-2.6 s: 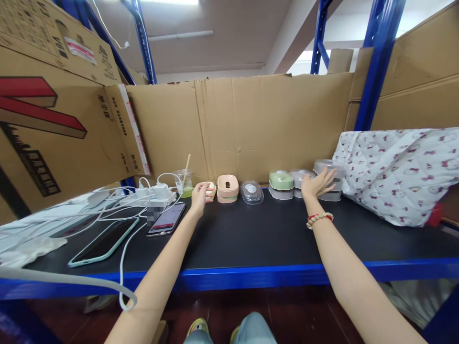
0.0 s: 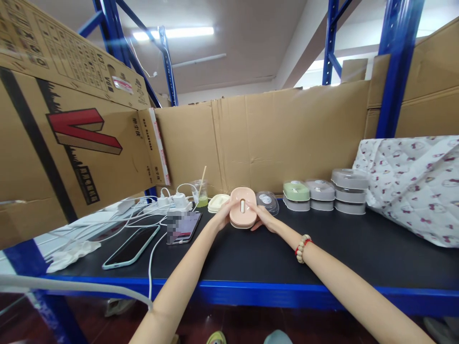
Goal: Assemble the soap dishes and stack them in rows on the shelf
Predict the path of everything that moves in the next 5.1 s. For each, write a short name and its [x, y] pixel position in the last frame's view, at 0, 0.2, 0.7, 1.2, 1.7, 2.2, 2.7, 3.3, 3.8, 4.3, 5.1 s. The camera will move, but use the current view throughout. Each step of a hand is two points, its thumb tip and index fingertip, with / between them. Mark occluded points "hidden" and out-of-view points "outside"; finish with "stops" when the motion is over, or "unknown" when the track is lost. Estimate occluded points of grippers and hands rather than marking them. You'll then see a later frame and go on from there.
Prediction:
pink soap dish body: [243, 207] [243, 208] [238, 210] [230, 204] [231, 204] [239, 205] [239, 207] [237, 201] [278, 172] [325, 184] [321, 181]
clear plastic lid: [267, 201] [267, 201] [267, 201] [264, 200] [265, 200] [260, 188] [241, 200] [237, 194] [278, 167] [326, 176] [321, 174]
left hand: [240, 200]/[244, 198] [242, 202]/[243, 199] [231, 195]/[236, 198] [220, 197]/[226, 192] [221, 197]/[229, 192] [228, 195]/[233, 193] [226, 191]/[239, 192] [222, 191]/[233, 187] [218, 194]/[227, 193] [220, 197]/[226, 196] [228, 214]/[227, 208]
right hand: [244, 202]/[241, 211] [245, 201]/[242, 210] [245, 202]/[248, 216] [258, 214]/[261, 200] [259, 211]/[265, 197] [255, 196]/[260, 184] [239, 209]/[240, 194] [245, 196]/[247, 192] [280, 177]/[288, 177] [324, 180]/[343, 190] [258, 210]/[255, 197]

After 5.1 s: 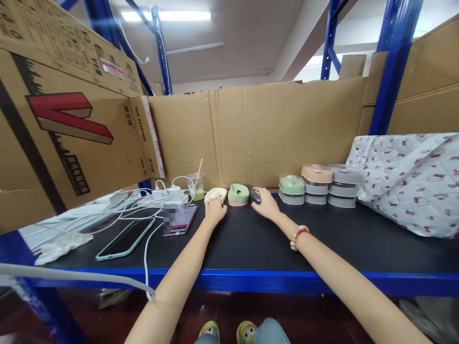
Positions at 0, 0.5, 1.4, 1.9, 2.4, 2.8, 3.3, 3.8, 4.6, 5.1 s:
green soap dish body: [239, 192] [240, 195] [238, 183] [229, 187] [232, 191] [241, 198] [225, 190] [227, 195] [235, 195] [235, 194]
cream soap dish base: [216, 195] [218, 198] [220, 200] [221, 201] [232, 210] hidden hidden hidden hidden hidden
clear plastic lid: [257, 195] [257, 195] [257, 195] [257, 195] [257, 195] [257, 195] [257, 195] [259, 196] [258, 179] [237, 187]
left hand: [224, 207]/[224, 201] [217, 204]/[215, 199] unknown
right hand: [254, 203]/[252, 191] [245, 209]/[240, 202] [242, 197]/[236, 188] [236, 201]/[227, 193] [239, 193]/[240, 187] [242, 189]/[241, 193] [244, 201]/[243, 205] [254, 208]/[255, 200] [253, 189]/[258, 180] [238, 197]/[239, 186]

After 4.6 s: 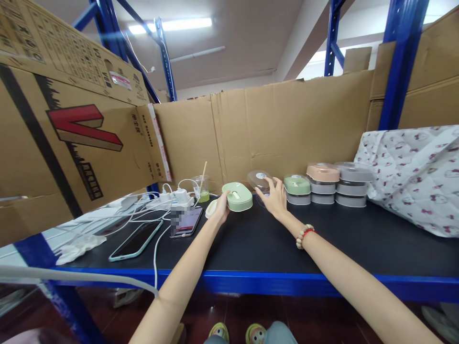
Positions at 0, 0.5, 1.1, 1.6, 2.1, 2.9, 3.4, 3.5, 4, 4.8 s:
clear plastic lid: [260, 180] [239, 188] [238, 189] [237, 191] stops
right hand: [257, 190]/[261, 180] [241, 199]/[243, 187] [239, 199]/[241, 187] [239, 197]/[241, 187] [236, 202]/[239, 189] [234, 214]/[235, 191] [237, 202]/[240, 186] [237, 200]/[240, 187] [235, 212]/[235, 190] [234, 205]/[235, 189]

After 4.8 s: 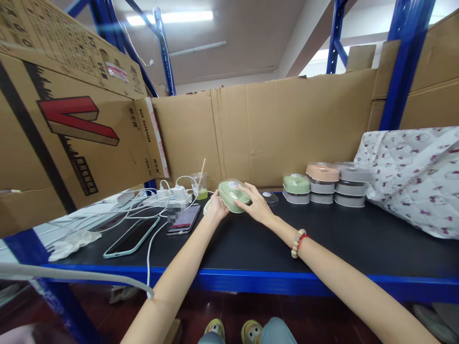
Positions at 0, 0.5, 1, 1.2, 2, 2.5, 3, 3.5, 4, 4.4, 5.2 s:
green soap dish body: [234, 197] [235, 196] [234, 198] [233, 197] [262, 169] [296, 175] stops
pink soap dish body: hidden hidden hidden hidden [238, 198] [238, 198] [238, 198] [243, 198] [248, 195] [233, 202] [243, 203]
cream soap dish base: [207, 207] [207, 207] [207, 207] [207, 207] [207, 207] [207, 207] [218, 203] [224, 206] [228, 205] hidden hidden
clear plastic lid: [234, 189] [234, 189] [234, 190] [233, 190] [264, 161] [297, 168] stops
left hand: [219, 190]/[231, 188] [221, 190]/[231, 188] [223, 183]/[232, 183] [223, 184]/[231, 183] [221, 182]/[226, 183] [224, 193]/[225, 188] [221, 206]/[221, 205] [226, 209]/[218, 202] [229, 204]/[220, 198] [234, 198]/[231, 195] [240, 191]/[241, 196]
right hand: [233, 203]/[233, 187] [234, 202]/[234, 188] [232, 208]/[233, 190] [234, 216]/[232, 189] [276, 182]/[265, 164] [291, 181]/[292, 168] [266, 191]/[267, 176] [243, 212]/[240, 198] [243, 205]/[243, 201] [231, 210]/[229, 206] [243, 191]/[243, 197]

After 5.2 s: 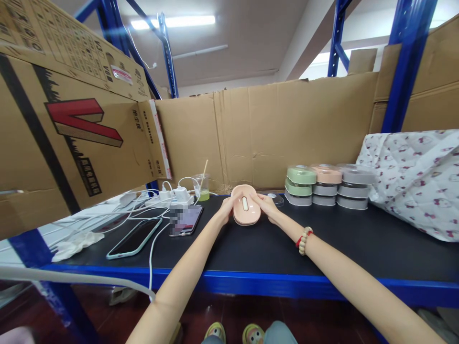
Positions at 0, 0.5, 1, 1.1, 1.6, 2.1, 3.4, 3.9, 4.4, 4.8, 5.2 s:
pink soap dish body: [245, 204] [246, 209] [246, 209] [246, 209] [248, 210] [245, 209] [279, 198] [280, 197] [260, 204] [248, 207] [244, 205]
clear plastic lid: [274, 199] [269, 199] [263, 196] [253, 200] [247, 203] [245, 203] [278, 191] [280, 190] [260, 199] [247, 200] [270, 201]
left hand: [242, 193]/[243, 197] [237, 202]/[242, 202] unknown
right hand: [246, 193]/[245, 199] [260, 208]/[265, 200] [255, 198]/[253, 192] [248, 202]/[245, 196] [243, 207]/[242, 199] [241, 216]/[238, 198] [256, 215]/[252, 216] [264, 203]/[264, 187] [251, 209]/[255, 196] [245, 202]/[246, 193] [262, 205]/[263, 198]

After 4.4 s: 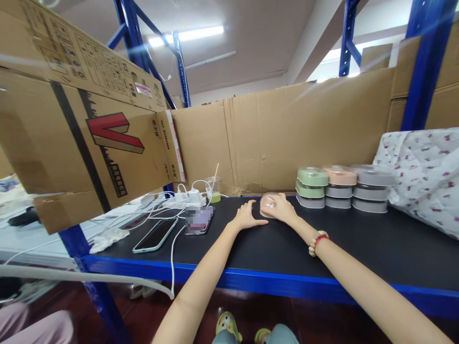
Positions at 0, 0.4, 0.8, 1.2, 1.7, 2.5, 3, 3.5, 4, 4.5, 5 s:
green soap dish body: [313, 178] [313, 178] [313, 178] [313, 178] [313, 178] [313, 178] [313, 178] [313, 178] [307, 178] [298, 179] [272, 195]
pink soap dish body: [270, 206] [259, 209] [255, 207] [259, 203] [259, 204] [256, 202] [257, 205] [257, 204] [257, 204] [257, 204] [252, 204]
cream soap dish base: hidden hidden hidden hidden hidden [251, 213] [237, 206] [232, 207] [232, 207] [238, 204] [226, 204]
clear plastic lid: [313, 170] [313, 170] [313, 170] [313, 170] [313, 170] [313, 170] [313, 170] [313, 170] [309, 170] [297, 172] [272, 189]
clear plastic lid: [270, 201] [258, 202] [281, 203] [286, 203] [286, 203] [286, 203] [286, 203] [278, 202] [279, 206] stops
left hand: [264, 224]/[255, 204] [266, 221]/[249, 195] [259, 217]/[251, 208] [257, 215]/[255, 199] [260, 212]/[254, 194] [245, 206]/[247, 198] [232, 209]/[232, 200] [251, 209]/[255, 208] [248, 205]/[253, 204] [239, 208]/[238, 205] [244, 205]/[244, 204]
right hand: [262, 211]/[265, 198] [255, 204]/[256, 195] [272, 207]/[273, 200] [255, 210]/[255, 201] [257, 206]/[256, 207] [258, 206]/[257, 207] [260, 208]/[262, 200] [269, 202]/[271, 201] [302, 189]/[309, 173] [302, 190]/[312, 176] [277, 203]/[275, 185]

